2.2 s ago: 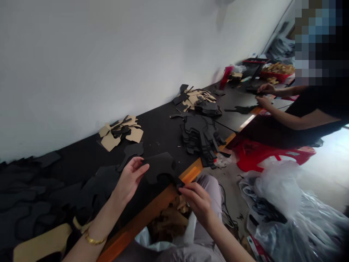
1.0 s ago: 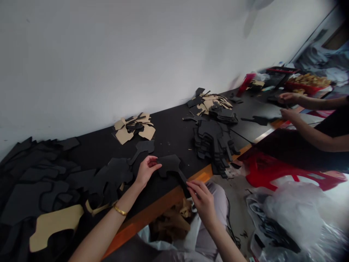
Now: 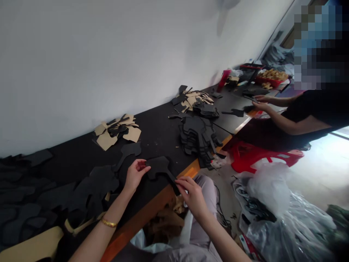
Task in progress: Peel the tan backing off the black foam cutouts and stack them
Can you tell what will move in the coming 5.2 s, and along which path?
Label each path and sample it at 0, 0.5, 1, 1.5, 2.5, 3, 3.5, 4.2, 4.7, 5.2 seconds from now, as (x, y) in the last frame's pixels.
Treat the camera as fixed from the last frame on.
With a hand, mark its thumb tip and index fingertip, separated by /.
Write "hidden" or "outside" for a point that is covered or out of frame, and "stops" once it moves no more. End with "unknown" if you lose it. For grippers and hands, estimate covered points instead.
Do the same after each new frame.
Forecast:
black foam cutout: (158, 165) (159, 165) (160, 165) (159, 165) (154, 165) (153, 166) (160, 165) (167, 180) (165, 188) (169, 192)
left hand: (150, 167)/(146, 162) (151, 167)/(146, 162) (151, 166)/(147, 162) (152, 167)/(147, 162) (150, 167)/(146, 163) (149, 166)/(141, 152) (157, 168)/(154, 160) (165, 178)/(164, 176) (167, 186)/(167, 168) (172, 199)/(174, 178)
right hand: (179, 184)/(174, 182) (180, 184)/(175, 183) (180, 185)/(175, 183) (184, 183)/(176, 179) (155, 184)/(153, 166) (155, 184)/(153, 166) (174, 182)/(173, 170) (179, 174)/(179, 170) (178, 193)/(172, 193) (182, 183)/(180, 185)

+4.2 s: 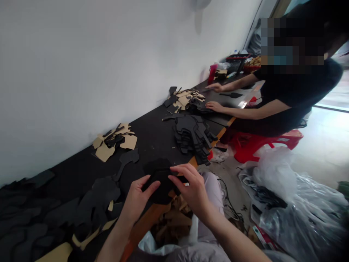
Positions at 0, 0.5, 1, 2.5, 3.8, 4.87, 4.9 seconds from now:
black foam cutout: (162, 182) (160, 190) (165, 193) (168, 194) (167, 204) (164, 166) (170, 155)
left hand: (160, 181)/(161, 178) (162, 189)/(162, 170) (168, 200)/(170, 179) (168, 207)/(172, 180) (170, 188)/(171, 198) (137, 172)/(145, 170) (133, 170)/(142, 167)
right hand: (172, 175)/(171, 171) (172, 194)/(166, 194) (175, 183)/(174, 185) (176, 185)/(177, 188) (172, 189)/(172, 193) (186, 172)/(180, 164) (188, 165)/(182, 157)

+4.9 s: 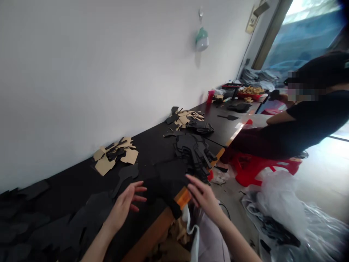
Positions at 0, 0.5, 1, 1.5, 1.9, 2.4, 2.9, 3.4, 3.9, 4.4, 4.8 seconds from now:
black foam cutout: (171, 172) (196, 146) stops
black foam cutout: hidden hidden hidden hidden (127, 157) (78, 139) (95, 152) (86, 169) (74, 180) (20, 184) (81, 202)
tan-backed foam cutout: (130, 156) (130, 156) (130, 156) (132, 156) (144, 176) (104, 161) (106, 157) (106, 176) (107, 176) (113, 171) (124, 173)
left hand: (135, 186)/(142, 183) (127, 174)/(121, 169) (106, 176)/(105, 175) (128, 162)/(135, 156) (127, 161)/(128, 157) (81, 148)/(78, 146) (91, 155)/(91, 152) (77, 173)/(76, 170) (48, 190)/(47, 186) (13, 193)/(9, 194) (72, 198)/(74, 195)
right hand: (189, 184)/(183, 175) (176, 183)/(174, 170) (182, 200)/(177, 195) (181, 201)/(176, 197) (182, 198)/(177, 195) (172, 199)/(165, 198) (154, 190)/(148, 179) (111, 176)/(107, 160) (104, 176)/(105, 176) (118, 171)/(112, 167) (123, 171)/(120, 164)

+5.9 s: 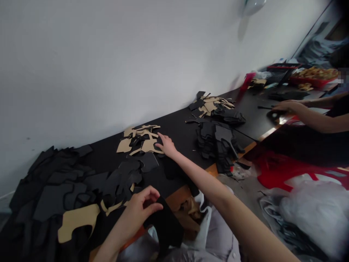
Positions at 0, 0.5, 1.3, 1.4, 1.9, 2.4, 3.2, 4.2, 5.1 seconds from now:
black foam cutout: (165, 222) (174, 203) (177, 206) (177, 206) (178, 211) (192, 210) (153, 197) (138, 194) (152, 180)
tan backing paper: hidden hidden hidden hidden (179, 197) (199, 183) (190, 208) hidden hidden
left hand: (162, 202)/(161, 200) (171, 192)/(172, 192) (177, 194)/(175, 195) (177, 194)/(175, 195) (180, 205)/(179, 207) (186, 234)/(183, 232) (131, 183)/(133, 185) (124, 170)/(130, 171) (135, 168)/(141, 169)
right hand: (157, 144)/(157, 135) (176, 191)/(174, 192) (179, 192)/(178, 195) (179, 193)/(179, 195) (179, 196)/(181, 196) (203, 172)/(204, 173) (187, 216)/(184, 220) (183, 211)/(186, 218) (161, 209)/(166, 210)

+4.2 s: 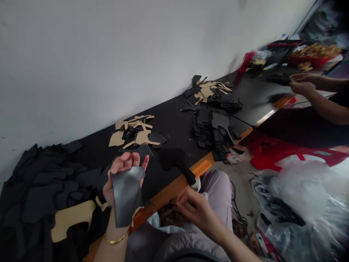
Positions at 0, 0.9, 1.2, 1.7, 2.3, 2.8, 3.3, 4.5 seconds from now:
black foam cutout: (128, 194) (143, 177) (143, 177) (148, 171) (143, 174) (144, 181) (145, 181) (149, 158)
left hand: (109, 169)/(117, 170) (124, 166)/(129, 166) (124, 161)/(129, 162) (130, 162)/(134, 162) (126, 160)/(130, 161) (132, 159)/(138, 160) (130, 160)/(135, 159) (130, 154)/(128, 154)
right hand: (179, 204)/(183, 210) (155, 206)/(160, 206) (162, 208)/(164, 212) (161, 197)/(163, 201) (175, 199)/(179, 207) (178, 202)/(175, 195) (156, 201)/(155, 200) (193, 208)/(185, 205)

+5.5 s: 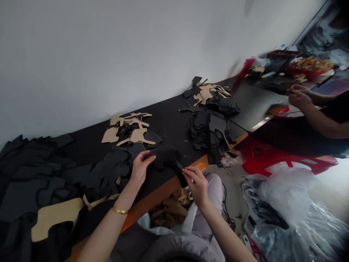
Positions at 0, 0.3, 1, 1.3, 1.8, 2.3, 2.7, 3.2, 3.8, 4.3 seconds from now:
right hand: (186, 172)/(181, 170) (184, 174)/(180, 171) (184, 174)/(179, 171) (183, 174)/(177, 170) (184, 169)/(179, 166) (184, 173)/(178, 170) (183, 174)/(177, 171) (183, 175)/(177, 173) (198, 173)/(191, 171) (182, 173)/(172, 164)

